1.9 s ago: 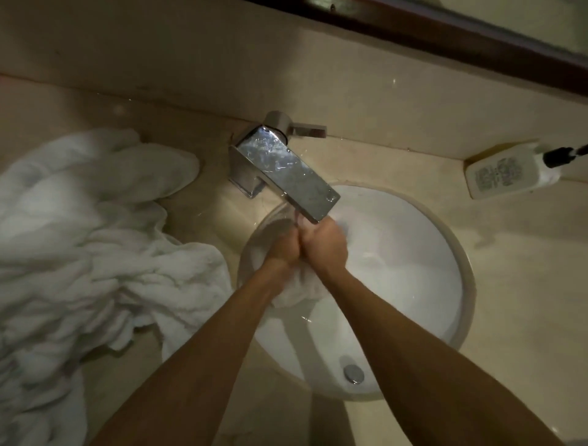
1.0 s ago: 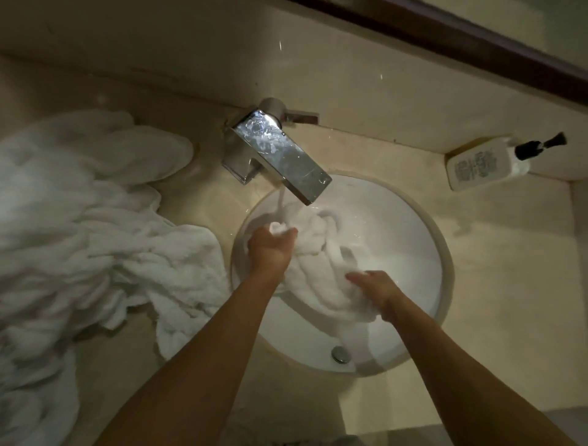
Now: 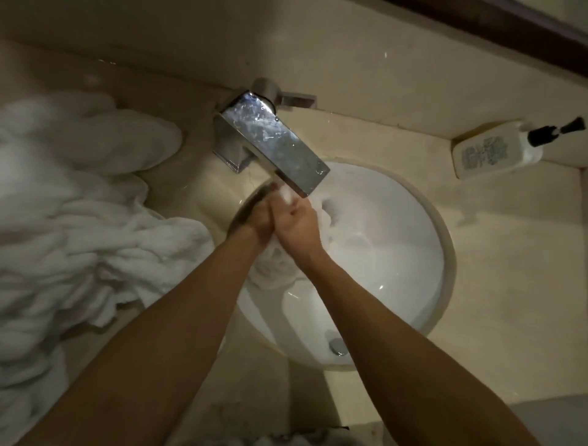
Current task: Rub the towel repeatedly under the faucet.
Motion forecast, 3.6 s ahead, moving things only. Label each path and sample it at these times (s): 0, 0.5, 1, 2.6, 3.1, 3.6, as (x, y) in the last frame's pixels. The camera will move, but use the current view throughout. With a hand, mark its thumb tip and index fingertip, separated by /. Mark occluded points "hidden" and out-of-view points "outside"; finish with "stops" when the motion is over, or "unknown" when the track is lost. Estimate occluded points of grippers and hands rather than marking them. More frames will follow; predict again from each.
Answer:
white towel with red flower emblem: (278, 257) (286, 247) (293, 237) (284, 263) (299, 251) (312, 240)

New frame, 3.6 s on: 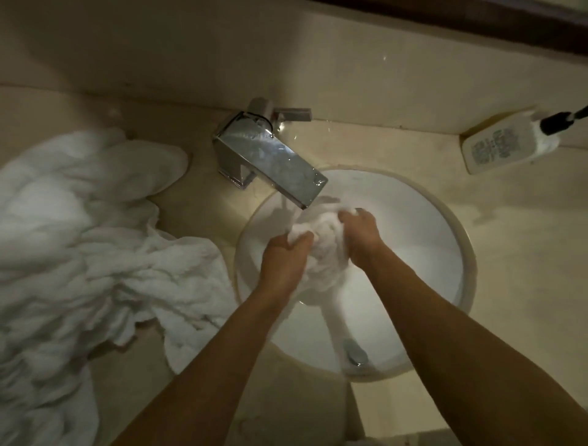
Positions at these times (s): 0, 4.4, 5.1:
white towel with red flower emblem: (322, 248) (306, 274) (307, 252)
left hand: (310, 233)/(313, 243) (296, 210)/(303, 216) (286, 247)/(292, 239)
right hand: (339, 216)/(332, 218) (312, 202)/(304, 213) (338, 243)/(321, 233)

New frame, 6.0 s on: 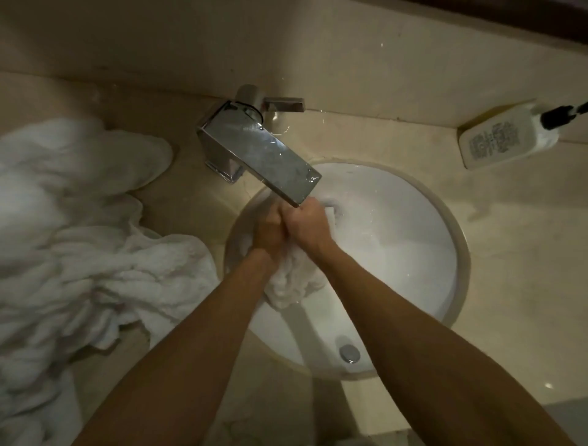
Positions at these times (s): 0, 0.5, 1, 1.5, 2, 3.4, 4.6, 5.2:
white towel with red flower emblem: (300, 264) (298, 253) (300, 271) (311, 252) (324, 293) hidden (336, 252) (303, 246)

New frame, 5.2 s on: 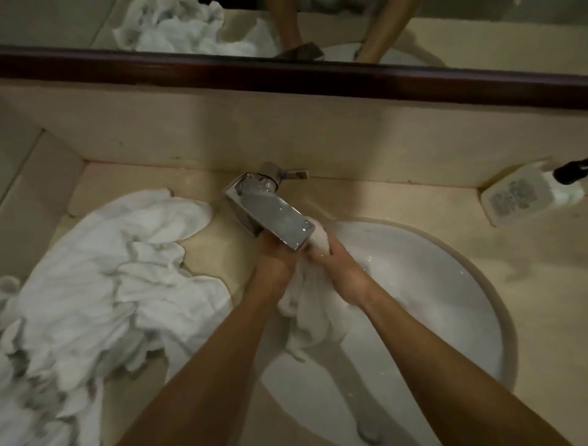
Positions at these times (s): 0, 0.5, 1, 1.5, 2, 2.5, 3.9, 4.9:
white towel with red flower emblem: (311, 294) (308, 290) (330, 261) (309, 259) (338, 259) (353, 318) (305, 293) (324, 283)
left hand: (301, 238)/(302, 233) (296, 254)/(297, 261) (330, 233)/(328, 232) (283, 260)/(285, 253) (303, 275)/(332, 284) (307, 257)/(327, 257) (288, 228)/(307, 240) (309, 242)/(319, 254)
right hand: (304, 258)/(299, 238) (290, 236)/(282, 232) (305, 267)/(314, 248) (301, 234)/(290, 237) (359, 239)/(342, 230) (387, 292)/(362, 289) (282, 280)/(285, 254) (334, 271)/(343, 260)

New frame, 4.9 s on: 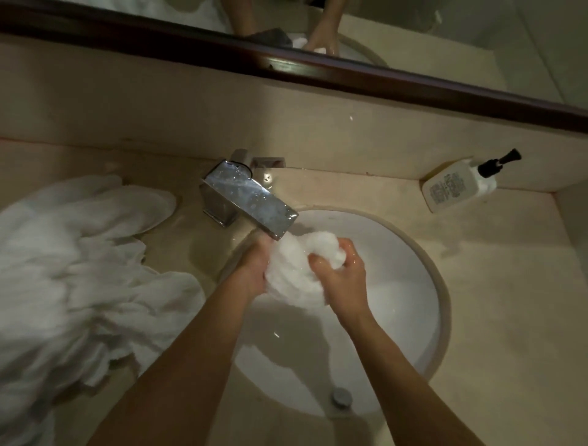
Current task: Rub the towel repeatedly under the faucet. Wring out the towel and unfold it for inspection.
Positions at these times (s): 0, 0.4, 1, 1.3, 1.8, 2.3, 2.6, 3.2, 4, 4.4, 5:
white towel with red flower emblem: (300, 269) (279, 266) (277, 271) (307, 268) (344, 278) (370, 274) (386, 293) (384, 306) (414, 288) (403, 289) (403, 270)
chrome faucet lever: (267, 162) (267, 162) (267, 162) (267, 162) (261, 163) (253, 163) (270, 172) stops
left hand: (282, 231)/(290, 241) (257, 246)/(272, 245) (285, 242)/(291, 247) (285, 238)/(291, 252) (338, 194)/(329, 170) (320, 193)/(300, 179) (340, 269)/(327, 264) (380, 265)/(377, 273) (428, 282)/(381, 229) (407, 253)/(388, 247) (388, 233)/(392, 243)
right hand: (312, 257)/(319, 245) (273, 247)/(279, 222) (266, 261)/(276, 241) (315, 257)/(322, 242) (356, 257)/(363, 253) (397, 247)/(398, 242) (423, 275)/(399, 264) (426, 299)/(421, 298) (441, 274)/(422, 267) (444, 274)/(429, 270) (453, 250)/(442, 248)

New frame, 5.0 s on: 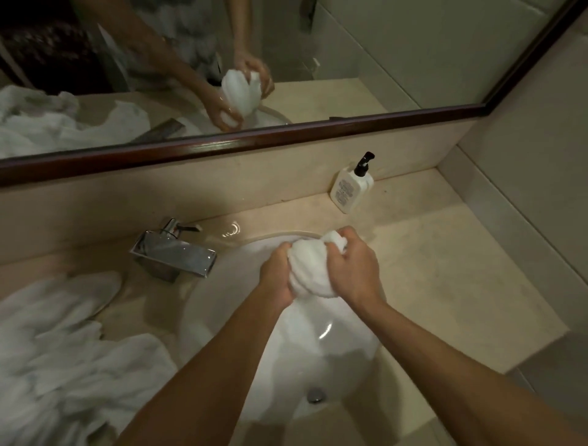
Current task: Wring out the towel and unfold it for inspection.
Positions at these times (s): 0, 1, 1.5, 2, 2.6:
white towel with red flower emblem: (312, 267) (311, 273) (283, 252) (297, 262) (309, 277)
left hand: (296, 242)/(307, 249) (277, 244)/(303, 249) unknown
right hand: (329, 239)/(327, 240) (328, 243)/(341, 241) (291, 232)/(299, 212) (313, 237)/(316, 222) (340, 254)/(336, 250)

